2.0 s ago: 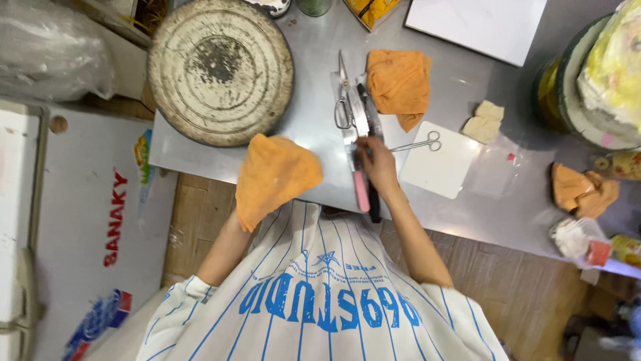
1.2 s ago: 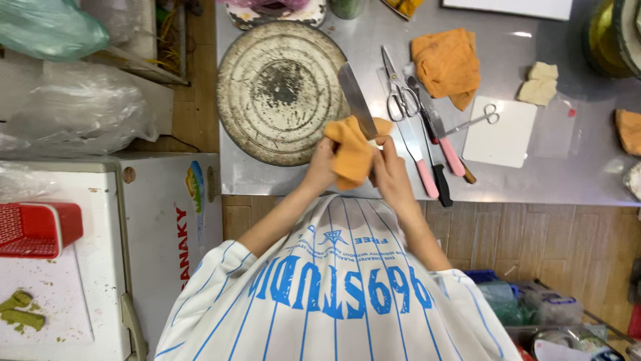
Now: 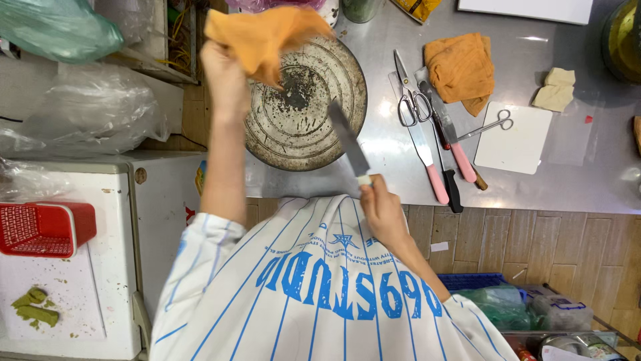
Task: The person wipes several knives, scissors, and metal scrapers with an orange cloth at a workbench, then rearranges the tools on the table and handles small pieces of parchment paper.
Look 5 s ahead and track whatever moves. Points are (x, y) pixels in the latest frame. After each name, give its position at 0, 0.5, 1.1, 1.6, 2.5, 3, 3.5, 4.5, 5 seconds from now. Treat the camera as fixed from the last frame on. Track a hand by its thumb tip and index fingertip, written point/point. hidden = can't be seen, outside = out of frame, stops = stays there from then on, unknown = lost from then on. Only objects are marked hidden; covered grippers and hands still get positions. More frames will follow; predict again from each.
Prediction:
orange wiping cloth: (262, 38) (348, 130) (303, 77) (346, 127) (273, 59) (369, 108) (289, 62) (295, 68) (366, 130)
blue-handled spatula: (353, 148) (335, 103) (372, 137) (337, 90) (361, 137) (333, 90) (372, 156) (357, 158) (331, 97)
left hand: (269, 50)/(269, 42) (340, 131)/(341, 113) (312, 104)/(307, 80) (343, 118)/(343, 102) (280, 78)/(273, 57) (345, 121)/(338, 84) (284, 66)/(281, 45) (290, 69)/(270, 35) (350, 125)/(326, 79)
right hand: (363, 181)/(363, 179) (354, 158)/(358, 150) (376, 174)/(372, 178) (356, 157)/(355, 148) (367, 174)/(365, 175) (353, 156)/(360, 148) (376, 185)/(376, 184) (367, 185)/(366, 184) (352, 152)/(351, 148)

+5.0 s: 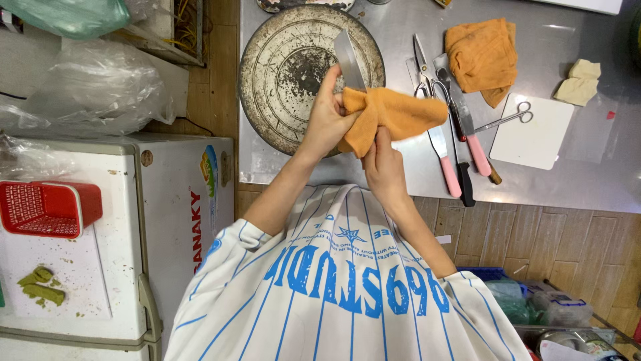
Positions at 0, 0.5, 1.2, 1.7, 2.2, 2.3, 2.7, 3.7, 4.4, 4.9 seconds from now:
orange wiping cloth: (386, 115) (307, 49) (326, 61) (373, 119) (328, 78) (323, 54) (317, 109) (340, 124) (329, 105) (329, 105)
blue-handled spatula: (355, 78) (392, 123) (365, 133) (393, 93) (366, 139) (377, 141) (337, 74) (324, 50) stops
large steel scissors: (426, 75) (426, 75) (426, 75) (426, 75) (426, 75) (426, 75) (426, 75) (440, 105) (463, 165) (429, 155)
left hand: (369, 110)/(346, 60) (308, 68)/(300, 20) (327, 58)/outside (365, 125)/(347, 57) (320, 65)/(289, 10) (279, 43)/outside (323, 116)/(308, 85) (350, 141)/(357, 125) (307, 135)/(304, 115) (399, 153)/(395, 149)
right hand: (371, 138)/(369, 134) (391, 168)/(386, 170) (378, 172)/(379, 169) (384, 138)/(378, 139) (379, 175)/(377, 172) (380, 173)/(380, 170) (346, 110)/(351, 95) (451, 136)/(411, 110) (505, 216)/(416, 168) (445, 203)/(398, 135)

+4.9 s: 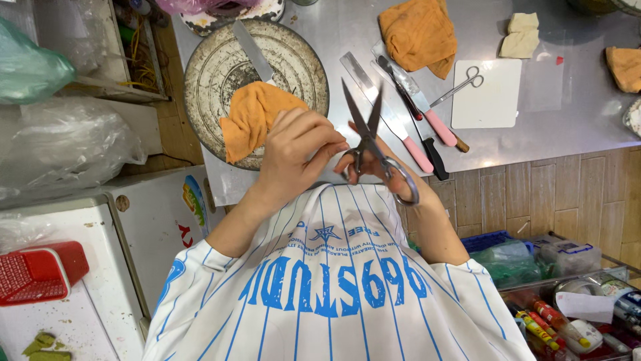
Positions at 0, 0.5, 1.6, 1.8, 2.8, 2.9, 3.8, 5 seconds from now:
orange wiping cloth: (255, 116) (255, 116) (255, 116) (255, 116) (255, 116) (255, 116) (242, 129) (243, 125)
large steel scissors: (370, 142) (358, 168) (420, 96) (413, 89) (413, 120) (405, 125) (303, 136) (293, 124)
left hand: (344, 146)/(339, 143) (298, 88)/(285, 88) (22, 239)/(14, 224) (77, 250)/(81, 230) (215, 153)/(213, 135) (141, 154)/(148, 135) (282, 152)/(280, 134) (278, 120)/(266, 107)
right hand: (399, 186)/(350, 128) (357, 201)/(368, 127) (458, 110)/(403, 70) (453, 104)/(398, 64) (441, 136)/(399, 95) (426, 138)/(387, 104) (336, 127)/(285, 155) (296, 152)/(291, 113)

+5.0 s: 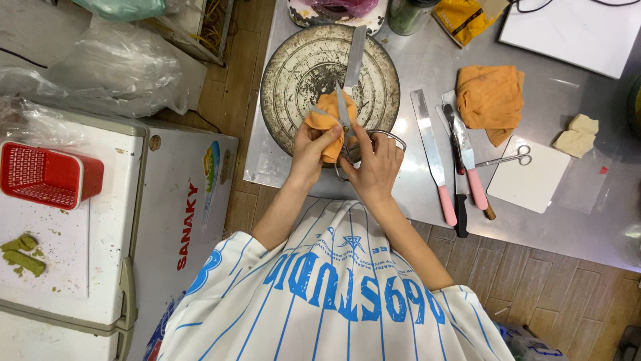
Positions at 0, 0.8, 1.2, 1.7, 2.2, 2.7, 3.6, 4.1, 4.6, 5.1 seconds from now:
orange wiping cloth: (329, 122) (277, 136) (318, 147) (354, 147) (357, 122) (281, 89) (347, 164) (369, 178) (356, 163) (384, 157)
large steel scissors: (351, 135) (409, 115) (387, 94) (380, 94) stops
small dark-handled palette knife: (454, 140) (454, 140) (454, 140) (468, 134) (397, 146) (409, 166) (390, 176) (405, 185) (405, 197) (400, 133)
left hand: (339, 127)/(331, 112) (276, 115)/(279, 97) (320, 116)/(340, 101) (311, 133)/(351, 125) (355, 139)/(352, 121) (330, 138)/(327, 119) (346, 170)/(348, 158) (355, 173)/(355, 166) (379, 174)/(375, 160) (384, 154)/(380, 144)
right hand: (341, 161)/(355, 125) (377, 150)/(395, 122) (355, 125)/(361, 100) (452, 155)/(470, 150) (383, 164)/(385, 165) (410, 189)/(419, 193) (393, 197)/(409, 195) (408, 204)/(430, 203) (394, 209)/(398, 210) (394, 187)/(396, 181)

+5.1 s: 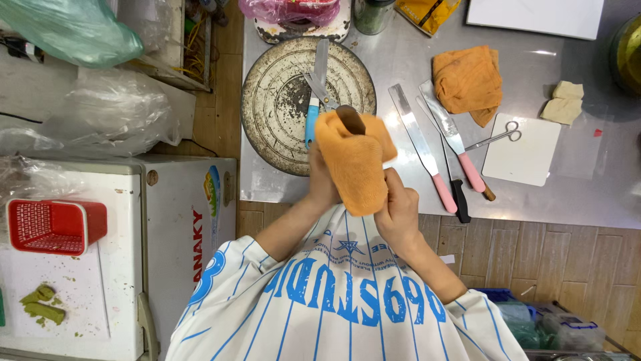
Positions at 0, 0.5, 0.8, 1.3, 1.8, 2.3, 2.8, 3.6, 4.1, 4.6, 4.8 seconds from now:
orange wiping cloth: (355, 158) (260, 97) (344, 138) (308, 144) (278, 155) (338, 147) (302, 55) (366, 134) (240, 48) (314, 72) (365, 132)
small dark-handled palette knife: (359, 135) (375, 166) (377, 149) (340, 142) (352, 128) stops
long pink-handled spatula: (422, 148) (422, 148) (422, 148) (422, 148) (422, 148) (433, 121) (335, 138) (352, 75) (356, 120) (338, 123) (364, 86)
left hand: (357, 155)/(352, 145) (270, 94)/(262, 71) (343, 146)/(339, 121) (311, 139)/(306, 129) (301, 159)/(303, 143) (349, 162)/(352, 149) (286, 39)/(298, 39) (368, 120)/(364, 113) (201, 34)/(215, 22) (301, 66)/(309, 55) (362, 130)/(366, 121)
right hand: (372, 186)/(373, 179) (392, 182)/(368, 206) (385, 161)/(377, 187) (338, 151)/(345, 142) (361, 147)/(370, 135) (423, 175)/(420, 178) (340, 189)/(353, 179) (362, 164)/(371, 144) (362, 204)/(374, 201) (348, 194)/(362, 190) (362, 178)/(365, 166)

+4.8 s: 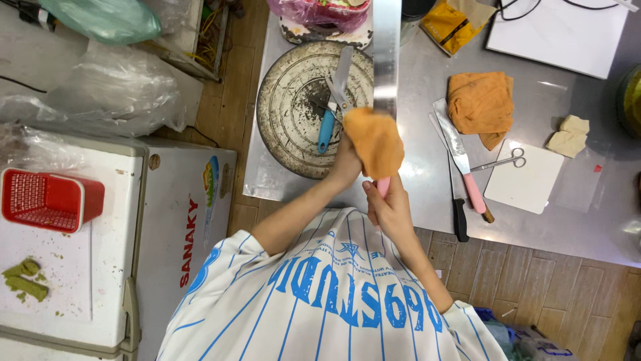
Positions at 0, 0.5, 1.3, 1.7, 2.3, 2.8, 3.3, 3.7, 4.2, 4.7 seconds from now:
orange wiping cloth: (375, 141) (330, 92) (355, 139) (303, 70) (343, 125) (249, 58) (306, 127) (343, 181) (426, 182) (449, 188)
long pink-handled spatula: (385, 95) (357, 127) (355, 94) (352, 148) (357, 105) (345, 159) (398, 134) stops
black-handled cleaver: (453, 192) (453, 192) (453, 192) (453, 192) (453, 192) (453, 192) (453, 192) (458, 191) (457, 160) (489, 157)
left hand: (372, 139)/(377, 131) (335, 88)/(335, 79) (349, 121)/(352, 116) (310, 60)/(312, 56) (346, 118)/(346, 106) (230, 42)/(240, 34) (292, 126)/(299, 121) (340, 184)/(346, 180) (425, 173)/(427, 167) (446, 166)/(448, 159)
right hand: (368, 185)/(371, 174) (367, 205)/(373, 205) (370, 188)/(374, 180) (376, 222)/(377, 213) (365, 201)/(364, 200) (376, 224)/(378, 214) (401, 180)/(406, 179) (433, 221)/(443, 217) (418, 222)/(424, 213) (443, 224)/(445, 215)

